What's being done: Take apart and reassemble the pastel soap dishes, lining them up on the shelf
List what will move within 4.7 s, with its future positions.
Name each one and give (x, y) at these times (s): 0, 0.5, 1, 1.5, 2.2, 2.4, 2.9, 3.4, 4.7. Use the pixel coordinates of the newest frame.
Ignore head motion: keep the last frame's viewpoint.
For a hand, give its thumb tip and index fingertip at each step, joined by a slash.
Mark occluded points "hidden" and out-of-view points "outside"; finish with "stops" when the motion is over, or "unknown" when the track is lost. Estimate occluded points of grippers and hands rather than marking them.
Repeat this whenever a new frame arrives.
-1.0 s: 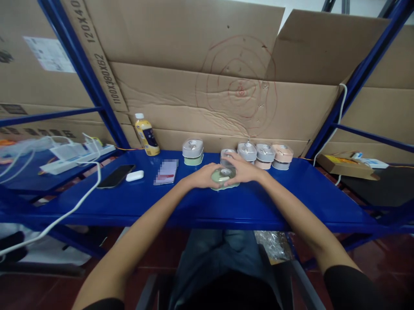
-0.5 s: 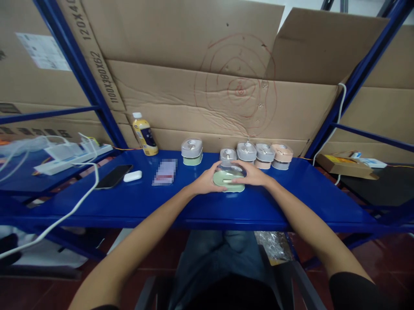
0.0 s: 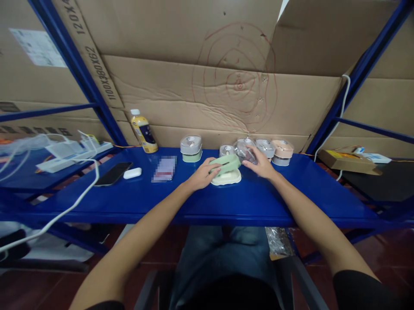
green soap dish: (226, 166) (225, 166) (229, 175) (229, 177) (227, 174) (224, 164) (226, 143) (228, 146) (228, 146)
grey soap dish: (191, 145) (191, 145) (191, 145) (191, 145) (191, 145) (191, 145) (191, 145) (191, 145) (229, 175)
clear soap dish lid: (246, 154) (250, 151) (230, 171) (229, 174) (228, 171) hidden hidden hidden hidden
left hand: (219, 169)/(223, 166) (217, 169)/(219, 166) (227, 185)/(223, 160) (229, 190)/(228, 165) (228, 185)/(226, 164) (223, 172)/(215, 154) (233, 143)/(216, 140) (219, 140)/(210, 136) (228, 190)/(230, 164)
right hand: (242, 162)/(244, 147) (245, 157)/(249, 141) (232, 185)/(227, 161) (231, 188)/(225, 165) (230, 187)/(228, 160) (233, 170)/(236, 150) (259, 144)/(254, 148) (258, 145)/(252, 148) (228, 187)/(225, 163)

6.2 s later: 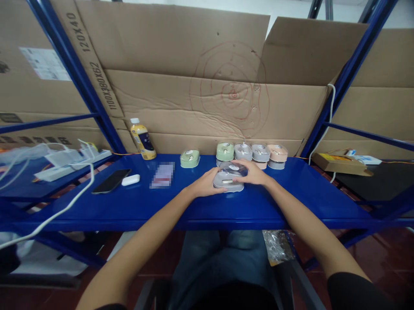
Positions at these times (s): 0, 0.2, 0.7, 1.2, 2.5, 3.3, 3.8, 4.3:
grey soap dish: (228, 180) (229, 179) (224, 182) (206, 166) (211, 159) stops
green soap dish: (190, 158) (190, 158) (190, 158) (190, 158) (229, 180) (227, 172) (226, 171) (228, 180)
clear soap dish lid: (234, 170) (230, 174) (224, 178) hidden hidden hidden hidden hidden
clear soap dish lid: hidden hidden hidden hidden (228, 177) (246, 157) (249, 156) (230, 170)
left hand: (227, 191)/(226, 168) (228, 192)/(222, 163) (223, 194)/(224, 171) (210, 174)/(204, 165) (229, 195)/(228, 169) (223, 177)/(225, 175) (221, 177)/(221, 174) (229, 191)/(220, 164)
right hand: (233, 180)/(230, 162) (230, 187)/(225, 166) (226, 191)/(223, 168) (227, 179)/(226, 167) (226, 195)/(222, 169) (241, 158)/(240, 153) (242, 157)/(243, 151) (226, 186)/(224, 163)

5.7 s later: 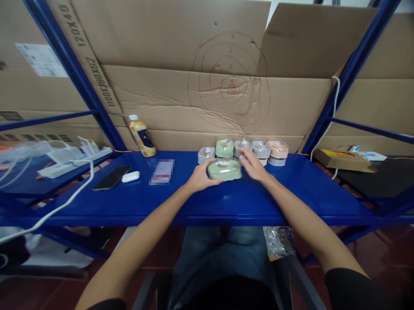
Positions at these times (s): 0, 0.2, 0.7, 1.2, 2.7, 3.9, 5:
green soap dish: (224, 147) (224, 147) (224, 147) (218, 148) (202, 147) stops
grey soap dish: (206, 155) (206, 155) (206, 155) (203, 159) (184, 160) stops
green soap dish: (224, 170) (202, 144) (206, 147) (201, 148) (183, 148) stops
peach soap dish: (278, 149) (274, 148) (276, 149) (270, 149) (229, 172) stops
grey soap dish: (277, 161) (277, 161) (276, 161) (270, 161) (253, 157) stops
grey soap dish: (261, 149) (261, 149) (261, 149) (254, 150) (238, 149) stops
peach soap dish: (263, 161) (263, 161) (263, 161) (253, 161) hidden (237, 161) (237, 161)
grey soap dish: (223, 160) (223, 160) (223, 160) (218, 160) (202, 160) stops
grey soap dish: (242, 147) (242, 147) (242, 147) (236, 149) (220, 148) stops
clear soap dish lid: hidden hidden hidden hidden (229, 165) (255, 153) (255, 156)
left hand: (222, 180)/(216, 161) (207, 154)/(192, 144) (212, 148)/(198, 145) (196, 145)/(192, 144) (225, 176)/(224, 160) (228, 173)/(229, 171) (230, 178)/(226, 174)
right hand: (241, 157)/(236, 150) (286, 138)/(281, 137) (285, 145)/(282, 146) (277, 145)/(274, 146) (244, 182)/(233, 162) (249, 156)/(249, 149) (251, 165)/(252, 157)

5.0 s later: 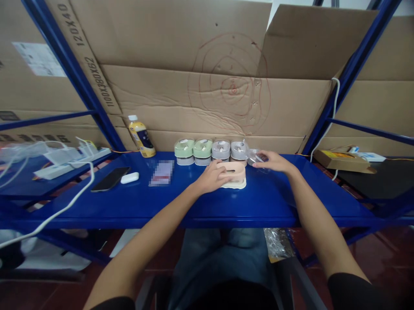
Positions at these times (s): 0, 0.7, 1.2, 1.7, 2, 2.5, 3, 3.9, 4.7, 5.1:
peach soap dish: (233, 171) (232, 176) (231, 177) (280, 175) (279, 159) (270, 156) (274, 157) stops
grey soap dish: (254, 159) (254, 159) (254, 159) (254, 159) (254, 159) (254, 159) (254, 160) (234, 180) (233, 176) (239, 180)
clear soap dish lid: (256, 157) (237, 170) (234, 173) hidden hidden hidden hidden hidden hidden hidden
clear soap dish lid: hidden hidden hidden hidden hidden hidden hidden (257, 155) (258, 156) (240, 174)
left hand: (231, 179)/(227, 175) (235, 189)/(225, 157) (237, 192)/(229, 161) (234, 187)/(230, 170) (233, 188)/(230, 172) (233, 188)/(230, 172) (233, 187)/(230, 173) (233, 194)/(236, 178) (232, 186)/(231, 175) (237, 195)/(230, 162)
right hand: (253, 166)/(253, 158) (234, 181)/(231, 165) (230, 186)/(228, 167) (277, 177)/(283, 168) (279, 152)/(288, 155) (273, 151)/(280, 147) (249, 167)/(253, 161) (250, 163)/(251, 147) (250, 166)/(252, 148) (243, 188)/(232, 165)

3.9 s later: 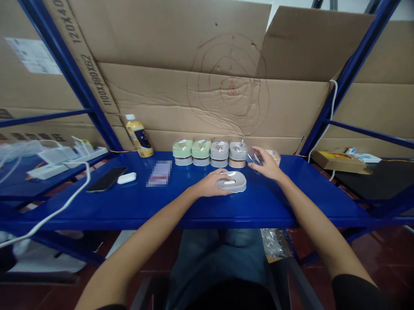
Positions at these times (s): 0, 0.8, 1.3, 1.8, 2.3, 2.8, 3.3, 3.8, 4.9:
grey soap dish: (232, 181) (231, 176) (237, 181) (236, 181) (249, 170) (257, 163) hidden hidden (254, 157)
grey soap dish: (237, 150) (237, 150) (237, 150) (237, 150) (237, 150) (237, 150) (238, 150) (244, 144) (229, 178)
clear soap dish lid: (255, 156) (256, 157) (238, 175) (236, 178) hidden hidden hidden hidden hidden
left hand: (231, 195)/(234, 179) (230, 187)/(229, 175) (235, 196)/(228, 162) (235, 196)/(229, 163) (228, 183)/(226, 167) (228, 181)/(227, 169) (229, 181)/(227, 172) (228, 179)/(225, 168) (229, 191)/(226, 162)
right hand: (248, 164)/(250, 147) (248, 166)/(250, 148) (241, 188)/(230, 166) (237, 192)/(225, 172) unknown

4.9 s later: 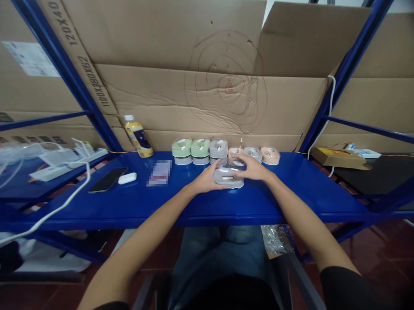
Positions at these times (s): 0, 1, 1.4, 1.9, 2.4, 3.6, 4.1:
grey soap dish: (228, 177) (230, 174) (231, 177) (228, 176) (274, 139) (271, 148) (271, 148)
peach soap dish: (235, 153) (235, 153) (235, 153) (235, 153) (235, 153) (235, 170) (223, 178)
clear soap dish lid: (230, 165) (244, 158) (232, 172) (229, 172) hidden hidden hidden
left hand: (228, 189)/(225, 161) (227, 180)/(227, 170) (230, 190)/(222, 159) (229, 188)/(223, 161) (225, 175)/(219, 159) (225, 177)/(221, 162) (226, 190)/(224, 160)
right hand: (231, 174)/(229, 158) (237, 165)/(236, 154) (233, 184)/(226, 165) (235, 189)/(225, 166) (266, 146)/(287, 138) (227, 167)/(238, 160) (229, 189)/(222, 164)

